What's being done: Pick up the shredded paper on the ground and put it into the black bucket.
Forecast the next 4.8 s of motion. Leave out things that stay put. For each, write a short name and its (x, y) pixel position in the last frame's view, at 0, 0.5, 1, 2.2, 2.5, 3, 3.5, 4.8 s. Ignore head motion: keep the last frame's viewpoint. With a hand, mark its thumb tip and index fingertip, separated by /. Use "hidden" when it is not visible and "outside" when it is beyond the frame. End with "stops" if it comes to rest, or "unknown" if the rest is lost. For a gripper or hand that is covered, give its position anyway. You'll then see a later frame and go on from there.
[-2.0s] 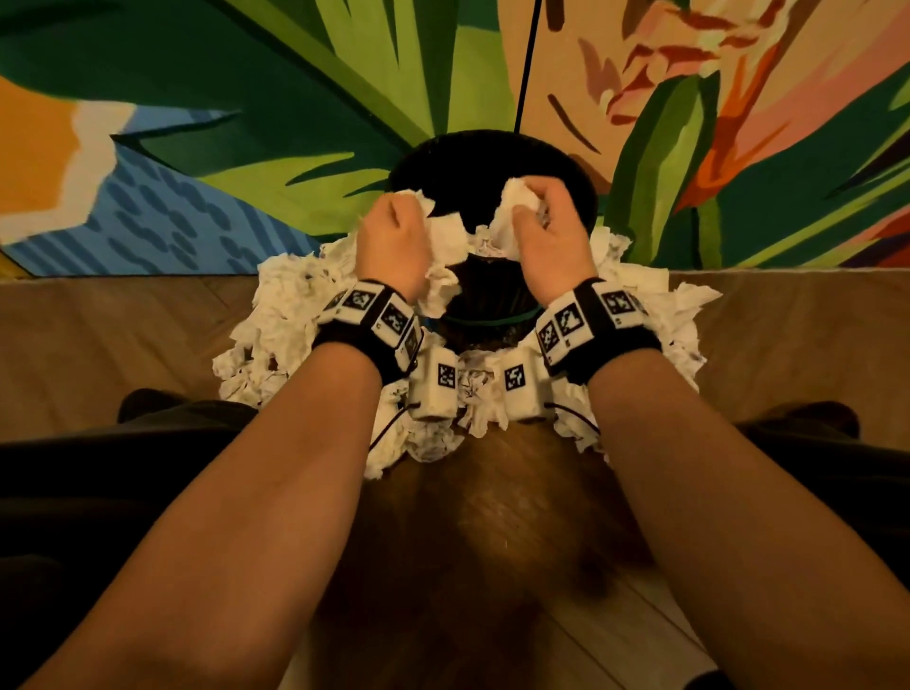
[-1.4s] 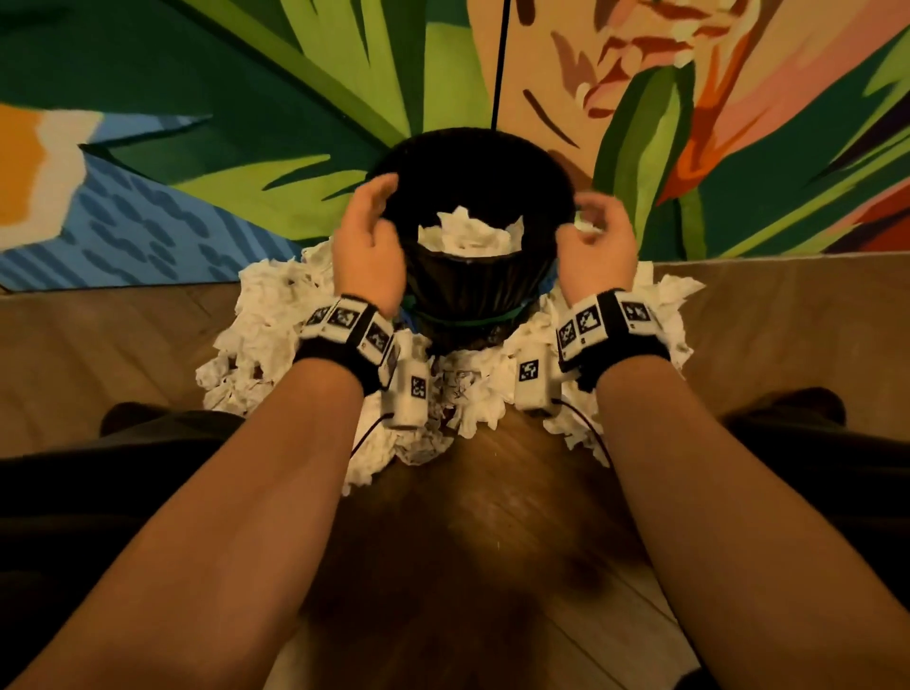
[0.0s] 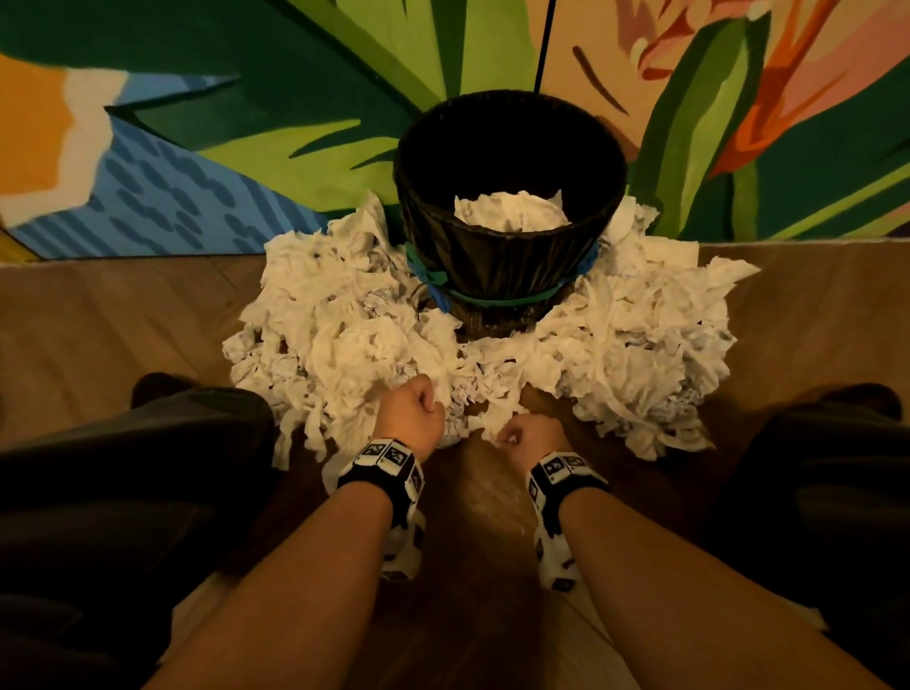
handful of white paper scraps: hidden (482, 446) (472, 477) (467, 507) (460, 484) (471, 488) (465, 364) hidden
handful of white paper scraps: hidden (515, 445) (553, 440) (529, 435) (523, 433) (566, 421) (560, 379) hidden
left hand: (429, 406)/(427, 410) (484, 456)/(493, 411) (476, 467)/(461, 460) (451, 486)/(446, 474) (443, 459)/(449, 457) (453, 446)/(465, 450) (471, 361)/(487, 353) (456, 145)/(466, 129)
right hand: (506, 441)/(498, 439) (500, 449)/(495, 440) (562, 458)/(540, 439) (520, 454)/(485, 422) (500, 431)/(506, 436) (548, 421)/(555, 429) (545, 392)/(538, 385) (639, 200)/(641, 169)

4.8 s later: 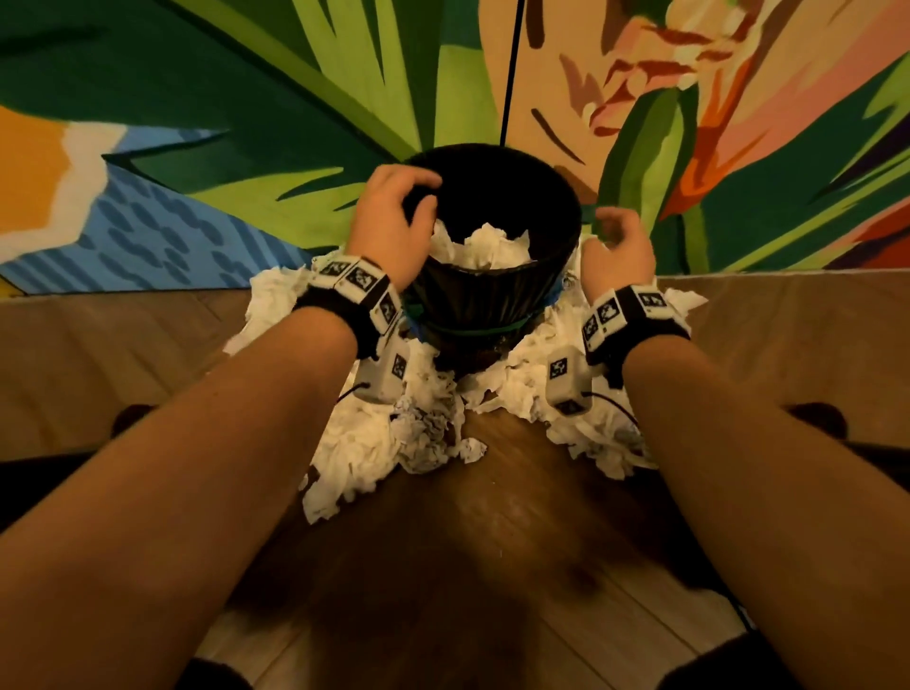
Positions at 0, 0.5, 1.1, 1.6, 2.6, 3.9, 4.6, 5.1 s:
handful of white paper scraps: hidden hidden hidden hidden hidden (450, 489) (427, 405) (471, 314)
left hand: (428, 195)/(436, 181) (436, 436)/(444, 437) (435, 480)/(435, 452) (441, 510)/(439, 474) (418, 408)/(415, 414) (439, 496)/(444, 486) (429, 395)/(440, 399) (472, 299)/(481, 315)
right hand: (592, 241)/(593, 214) (487, 437)/(486, 437) (483, 478)/(479, 467) (480, 495)/(478, 476) (485, 468)/(487, 465) (466, 459)/(459, 423) (468, 427)/(465, 419) (463, 335)/(451, 291)

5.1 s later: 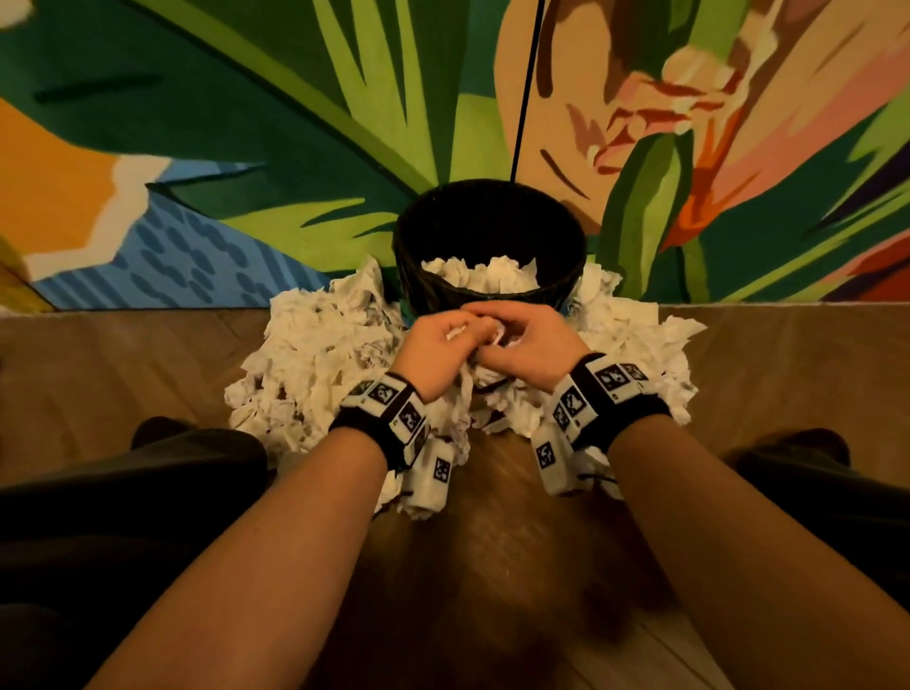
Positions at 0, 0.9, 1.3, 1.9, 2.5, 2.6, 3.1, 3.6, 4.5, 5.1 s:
handful of white paper scraps: (483, 334) (471, 255) (471, 255) hidden hidden hidden hidden hidden hidden hidden
wad of white shredded paper: hidden hidden hidden hidden hidden hidden (445, 486) (449, 541) (465, 217) hidden
crumpled white paper wad: hidden hidden hidden (458, 480) (444, 491) (442, 493) (460, 555) (482, 564) (565, 226) (536, 267)
left hand: (486, 320)/(494, 336) (428, 207)/(439, 185) (415, 387)/(422, 391) (422, 505)/(430, 488) (417, 487)/(413, 484) (424, 504)/(422, 500) (426, 527)/(431, 491) (443, 541)/(453, 524) (464, 236)/(459, 209) (371, 227)/(389, 201)
right hand: (476, 354)/(466, 313) (556, 199)/(537, 218) (566, 353)/(565, 376) (458, 492)/(447, 463) (438, 484)/(410, 448) (445, 495)/(432, 473) (484, 567)/(431, 517) (487, 572)/(478, 557) (585, 211)/(577, 192) (632, 202)/(634, 189)

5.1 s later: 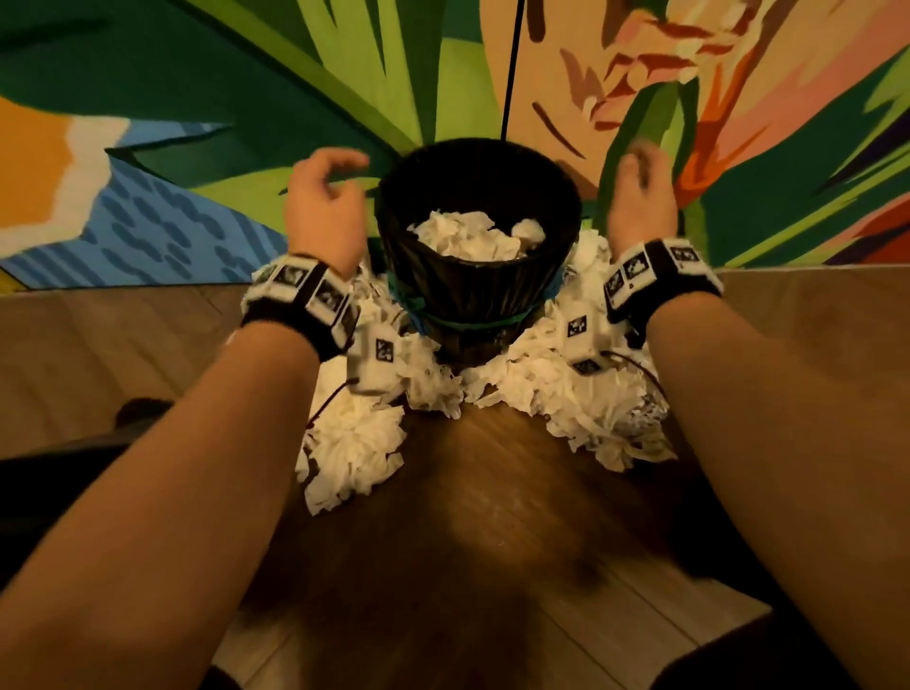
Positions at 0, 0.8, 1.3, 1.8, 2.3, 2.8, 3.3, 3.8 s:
large clump of shredded paper: (611, 415) (568, 384) (504, 432) (509, 423) (517, 411) stops
crumpled white paper wad: hidden hidden hidden hidden hidden hidden (499, 476) (556, 413)
left hand: (346, 190)/(366, 160) (447, 434)/(457, 408) (464, 429)/(457, 431) (475, 472)/(475, 450) (429, 425)/(428, 425) (472, 500)/(486, 463) (459, 485)/(465, 474) (460, 480)/(473, 465)
right hand: (630, 158)/(633, 143) (538, 425)/(549, 393) (520, 413)/(512, 407) (492, 481)/(505, 451) (564, 390)/(550, 410) (510, 476)/(525, 467) (495, 495)/(508, 468) (542, 428)/(543, 392)

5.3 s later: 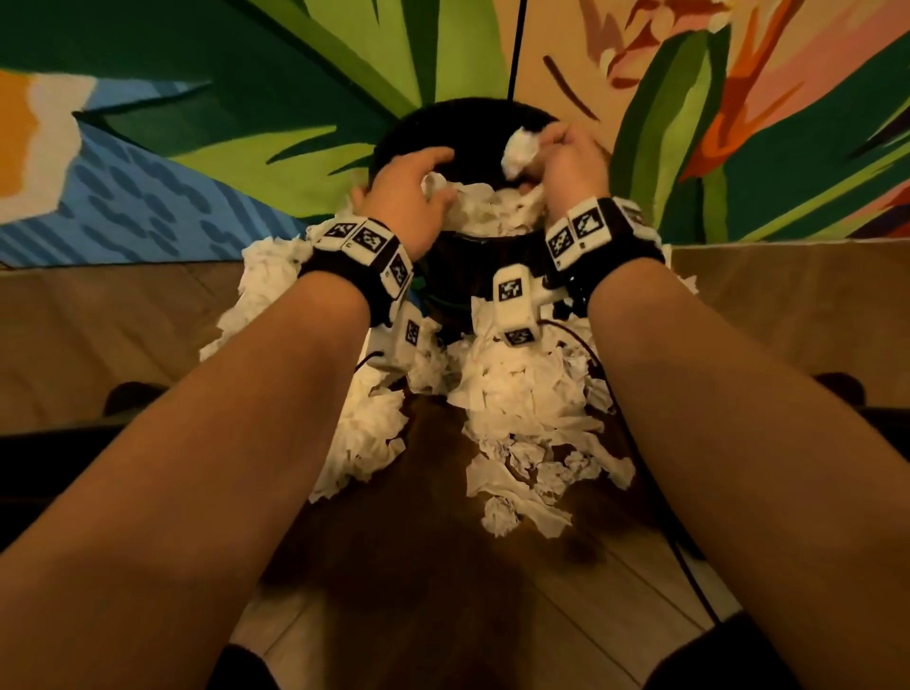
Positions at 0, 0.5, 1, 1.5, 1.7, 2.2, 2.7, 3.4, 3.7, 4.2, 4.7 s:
white paper strip: hidden (509, 238) (523, 163) (536, 195) (536, 195) (536, 195) (536, 195) (536, 195) (536, 195) (536, 195) hidden
handful of white paper scraps: hidden hidden hidden hidden (518, 505) (513, 501) (493, 485) (502, 512) (499, 470) (492, 374) (487, 180)
handful of white paper scraps: hidden hidden hidden hidden hidden (553, 485) (571, 462) (529, 482) (522, 505) (546, 407) (567, 213)
left hand: (448, 186)/(450, 146) (441, 249)/(432, 232) (476, 191)/(489, 161) (464, 350)/(463, 373) (479, 451)/(482, 450) (469, 484)/(490, 462) (455, 445)/(453, 445) (509, 533)/(512, 479) (476, 503)/(474, 478) (524, 372)/(506, 406) (468, 160)/(496, 155)
right hand: (544, 177)/(540, 150) (548, 195)/(557, 173) (545, 126)/(544, 130) (606, 265)/(604, 272) (546, 404)/(542, 405) (557, 500)/(543, 459) (560, 474)/(572, 457) (519, 478)/(523, 455) (525, 524)/(510, 480) (522, 419)/(518, 424) (570, 199)/(564, 188)

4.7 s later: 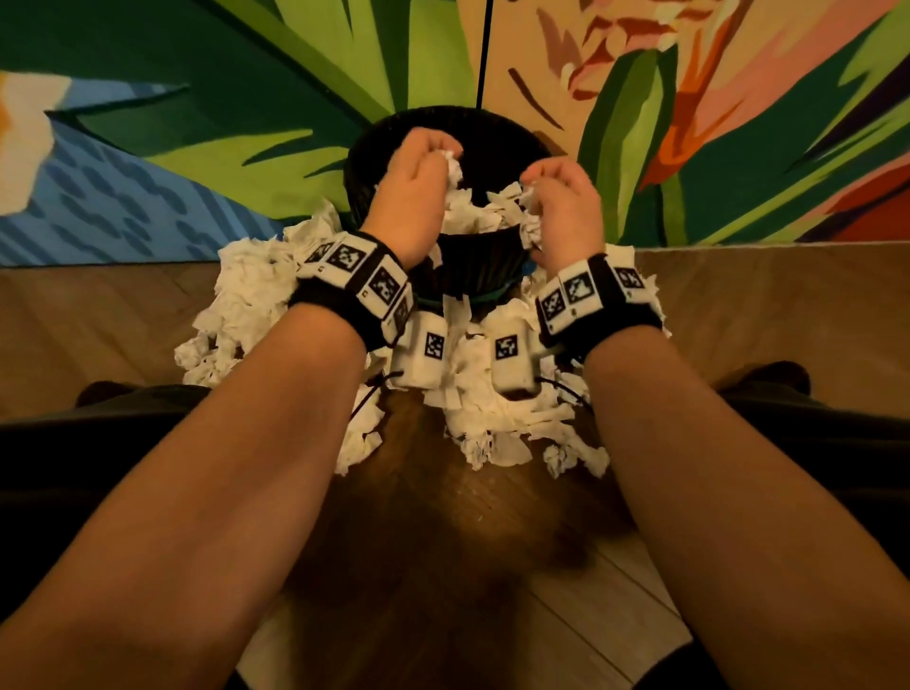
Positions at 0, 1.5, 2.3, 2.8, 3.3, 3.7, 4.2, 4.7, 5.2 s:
wad of white shredded paper: hidden hidden (436, 397) (434, 435) (482, 453) (462, 457) (450, 357) (437, 154) hidden
wad of white shredded paper: hidden hidden hidden (554, 423) (548, 434) (585, 419) (596, 333) (582, 123) hidden
left hand: (435, 161)/(461, 156) (482, 439)/(472, 403) (435, 409)/(445, 389) (453, 427)/(440, 438) (488, 467)/(485, 434) (468, 462)/(459, 470) (486, 358)/(468, 362) (424, 138)/(428, 133) (447, 196)/(432, 206)
right hand: (530, 198)/(524, 188) (539, 452)/(556, 428) (596, 375)/(614, 370) (534, 432)/(557, 414) (520, 462)/(546, 421) (569, 425)/(571, 416) (614, 333)/(603, 329) (560, 146)/(584, 105) (488, 207)/(489, 216)

